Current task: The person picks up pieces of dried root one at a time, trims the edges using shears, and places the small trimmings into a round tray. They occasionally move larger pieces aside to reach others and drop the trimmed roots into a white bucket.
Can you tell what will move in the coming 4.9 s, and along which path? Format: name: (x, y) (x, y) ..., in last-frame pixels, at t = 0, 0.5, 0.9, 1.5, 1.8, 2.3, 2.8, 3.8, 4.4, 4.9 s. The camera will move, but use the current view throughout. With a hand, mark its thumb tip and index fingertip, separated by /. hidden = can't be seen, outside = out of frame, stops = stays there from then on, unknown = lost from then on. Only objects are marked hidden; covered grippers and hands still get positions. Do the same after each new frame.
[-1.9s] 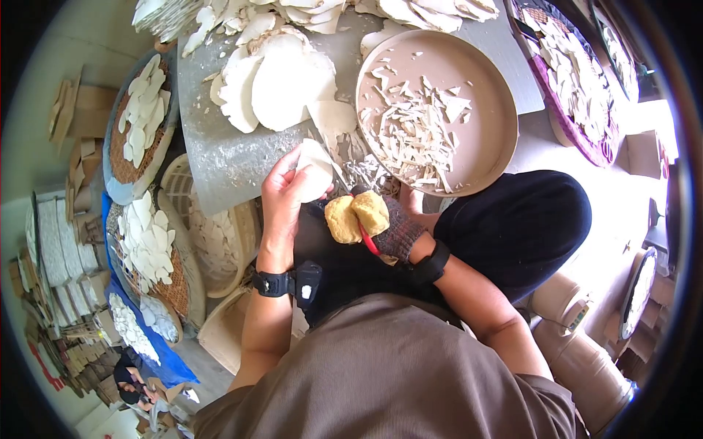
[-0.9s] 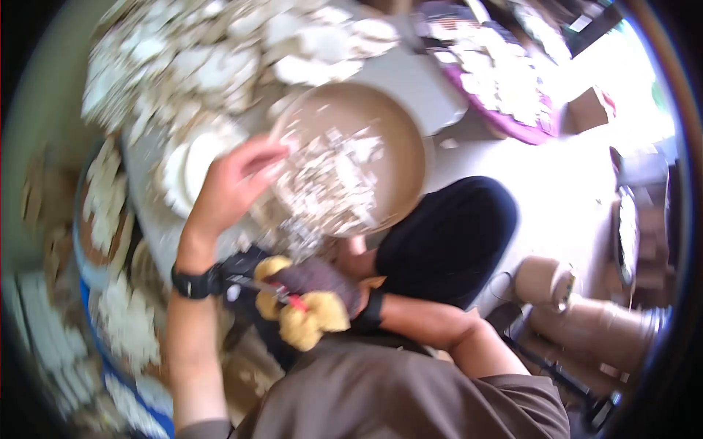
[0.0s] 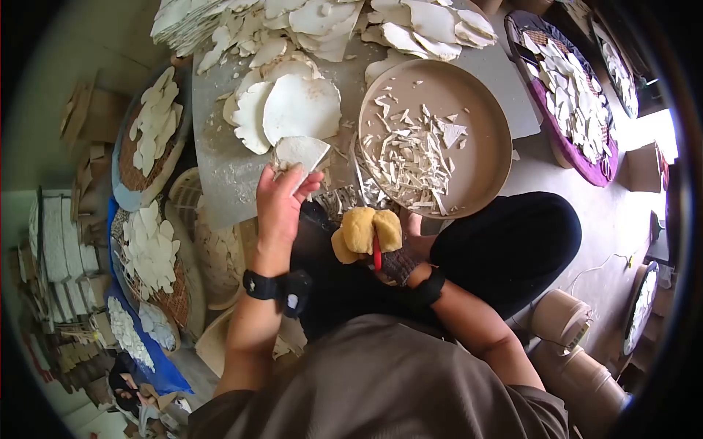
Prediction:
shears with yellow padded red handles: (366, 222) (361, 225) (358, 226) (358, 227) (358, 226) (360, 225) (365, 218) (345, 224) (338, 229) (330, 268)
fan-shaped white root piece: (301, 155) (317, 173) (311, 176) (312, 172) (317, 180) (317, 186) (326, 182) (308, 178) (274, 190) hidden
left hand: (298, 166)/(298, 157) (311, 190)/(296, 172) (304, 188)/(294, 173) (315, 182)/(321, 181) (322, 190)/(327, 188) (322, 197)/(324, 191) (325, 195)/(315, 177) (297, 183)/(296, 166) (262, 190)/(264, 174) (317, 163)/(319, 154)
right hand: (414, 205)/(365, 208) (395, 204)/(359, 211) (367, 229)/(350, 223) (356, 240)/(349, 227) (356, 236)/(349, 224) (371, 228)/(354, 222) (385, 209)/(351, 210) (343, 236)/(333, 225) (341, 238)/(335, 236) (330, 282)/(323, 261)

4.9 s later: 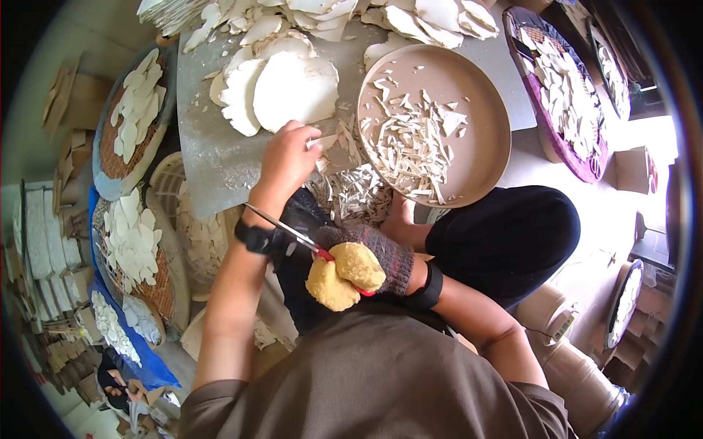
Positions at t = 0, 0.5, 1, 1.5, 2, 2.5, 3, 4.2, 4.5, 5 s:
shears with yellow padded red handles: (330, 260) (350, 217) (347, 219) (339, 235) (355, 244) (356, 229) (364, 221) (355, 234) stops
small brown-edged root fragment: (322, 144) (303, 139) (318, 159) (190, 215) hidden hidden hidden hidden hidden hidden
large white root slice: (295, 91) (295, 91) (295, 91) (295, 91) (295, 91) (301, 93) (291, 132) (304, 149) (304, 146) (314, 152)
scalloped oblong root slice: (241, 97) (241, 97) (241, 97) (241, 97) (241, 97) (241, 97) (257, 94) (250, 94) stops
left hand: (313, 146)/(315, 137) (295, 144)/(292, 138) (316, 160)/(309, 137) (187, 209)/(182, 201) (315, 162)/(310, 151) (278, 112)/(257, 99) (284, 158)/(269, 137) (291, 175)/(260, 146) (292, 172)/(263, 143) (300, 176)/(274, 146)
right hand: (330, 275)/(322, 253) (355, 222)/(338, 216) (345, 227)/(331, 216) (342, 246)/(333, 237) (352, 252)/(339, 243) (372, 217)/(352, 222) (381, 210)/(357, 208) (377, 211)/(345, 218) (367, 231)/(345, 227) (362, 234)/(342, 226)

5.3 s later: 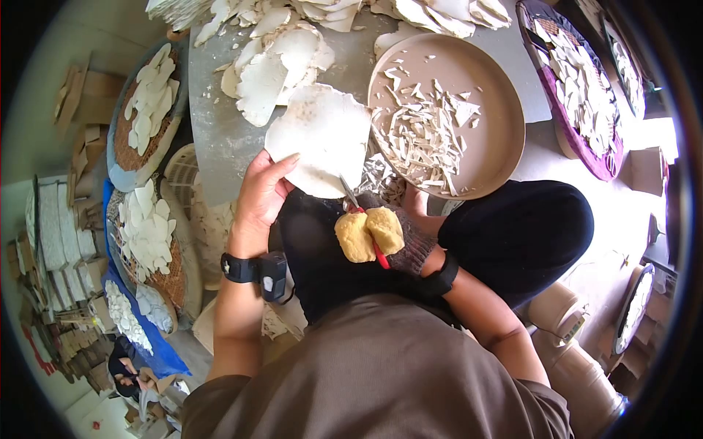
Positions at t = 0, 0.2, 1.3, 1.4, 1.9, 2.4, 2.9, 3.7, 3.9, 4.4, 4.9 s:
shears with yellow padded red handles: (362, 222) (359, 225) (338, 220) (337, 218) (340, 202) (360, 188) (353, 226) (375, 193) (372, 198) (367, 197) (360, 205)
large white root slice: (319, 140) (276, 125) (276, 148) (276, 147) (276, 141) (208, 137) (219, 146) stops
angular white root strip: hidden hidden hidden hidden (319, 128) (298, 124) (298, 124) (325, 149) (317, 147) stops
left hand: (296, 159)/(293, 134) (257, 149)/(257, 129) (253, 147)/(252, 155) (254, 146)/(251, 155) (265, 136)/(264, 141) (207, 151)/(210, 145) (273, 138)/(267, 131) (329, 163)/(320, 150) (319, 159)/(305, 148) (317, 160)/(290, 140) (314, 153)/(295, 130)
right hand: (371, 214)/(350, 215) (368, 220)/(355, 221) (360, 219)/(329, 216) (352, 222)/(325, 218) (348, 217)/(328, 206) (380, 187)/(343, 193) (375, 228)/(348, 221) (376, 204)/(357, 198) (383, 206)/(365, 196) (368, 206)/(357, 200) (356, 218)/(348, 210)

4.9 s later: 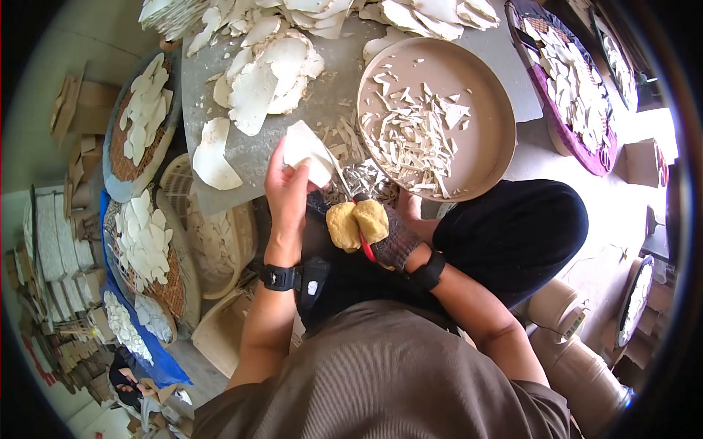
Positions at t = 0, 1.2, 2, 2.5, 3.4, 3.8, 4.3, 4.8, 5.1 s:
shears with yellow padded red handles: (353, 211) (363, 201) (353, 215) (356, 215) (373, 200) (360, 227) (382, 229) (357, 215) (358, 217)
angular white root strip: (308, 154) (317, 177) (307, 177) (308, 172) (298, 167) (298, 180) hidden hidden hidden
left hand: (305, 161)/(286, 138) (305, 185)/(293, 157) (299, 169)/(287, 149) (306, 163)/(297, 137) (287, 180)/(285, 164) (279, 181)/(280, 165) (595, 180)/(604, 108) (251, 146)/(244, 136) (262, 103)/(226, 90)
right hand: (349, 224)/(341, 216) (376, 201)/(352, 194) (379, 201)/(347, 207) (372, 205)/(344, 212) (402, 183)/(366, 193) (355, 234)/(342, 226) (382, 217)/(363, 212) (351, 225)/(347, 221) (360, 218)/(351, 217)

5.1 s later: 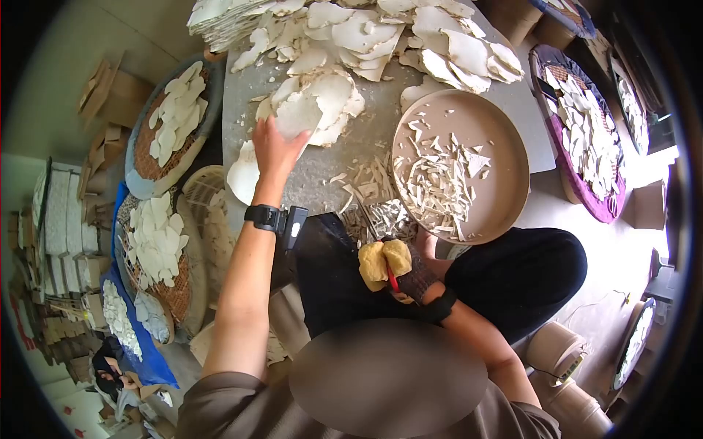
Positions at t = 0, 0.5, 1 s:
shears with yellow padded red handles: (380, 250) (379, 252) (392, 243)
scalloped oblong root slice: (297, 115) (263, 124) (320, 173)
left hand: (305, 133)/(272, 115) (256, 128)/(259, 123) (311, 178)/(310, 161)
right hand: (382, 252)/(372, 250) (386, 251)/(372, 247) (420, 225)/(385, 235)

